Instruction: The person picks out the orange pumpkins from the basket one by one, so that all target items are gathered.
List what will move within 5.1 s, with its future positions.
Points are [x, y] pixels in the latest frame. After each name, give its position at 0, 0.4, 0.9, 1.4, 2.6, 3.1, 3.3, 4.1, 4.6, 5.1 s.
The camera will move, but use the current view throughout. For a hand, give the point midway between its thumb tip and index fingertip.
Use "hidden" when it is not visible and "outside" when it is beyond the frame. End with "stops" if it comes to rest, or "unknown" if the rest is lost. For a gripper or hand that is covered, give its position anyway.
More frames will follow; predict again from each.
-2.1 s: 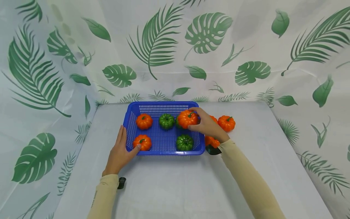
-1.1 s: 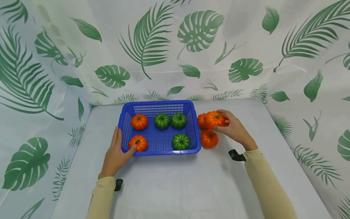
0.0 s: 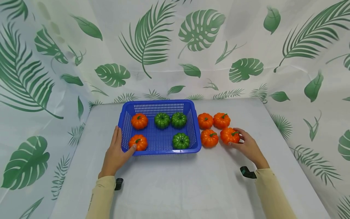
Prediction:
right hand: [235, 135] [233, 136] [233, 133] [234, 126] [199, 108] [178, 109] [169, 112] [146, 129] [143, 137] [142, 142]

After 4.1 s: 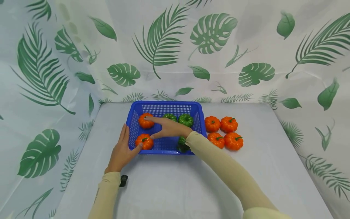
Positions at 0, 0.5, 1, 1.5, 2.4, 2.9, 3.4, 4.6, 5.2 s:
orange pumpkin: [144, 142] [144, 142] [144, 142] [144, 142] [154, 134] [162, 131] [171, 126] [203, 118] [228, 118]
right hand: [154, 128] [150, 136] [149, 141] [148, 141] [159, 133] [166, 130] [176, 125] [209, 115] [235, 114]

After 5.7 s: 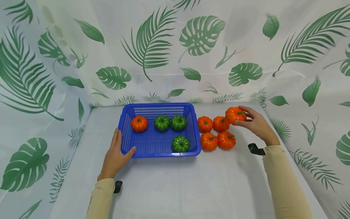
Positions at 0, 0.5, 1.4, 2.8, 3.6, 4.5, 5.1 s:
orange pumpkin: [236, 116] [241, 118] [237, 124] stops
right hand: [241, 114] [247, 115] [244, 121] [228, 103] [188, 103] [156, 108] [149, 113]

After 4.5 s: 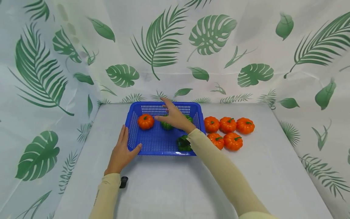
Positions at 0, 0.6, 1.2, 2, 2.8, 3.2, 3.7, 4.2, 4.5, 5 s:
orange pumpkin: [145, 122] [145, 122] [144, 122] [145, 122] [148, 118] [154, 117] [163, 116] [177, 115] [187, 116] [203, 119]
right hand: [163, 107] [156, 111] [152, 116] [152, 120] [154, 116] [160, 115] [170, 114] [184, 114] [194, 115] [210, 117]

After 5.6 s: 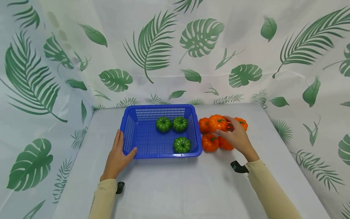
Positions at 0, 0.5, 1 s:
orange pumpkin: [218, 124] [233, 126] [248, 133]
right hand: [225, 123] [241, 125] [255, 132]

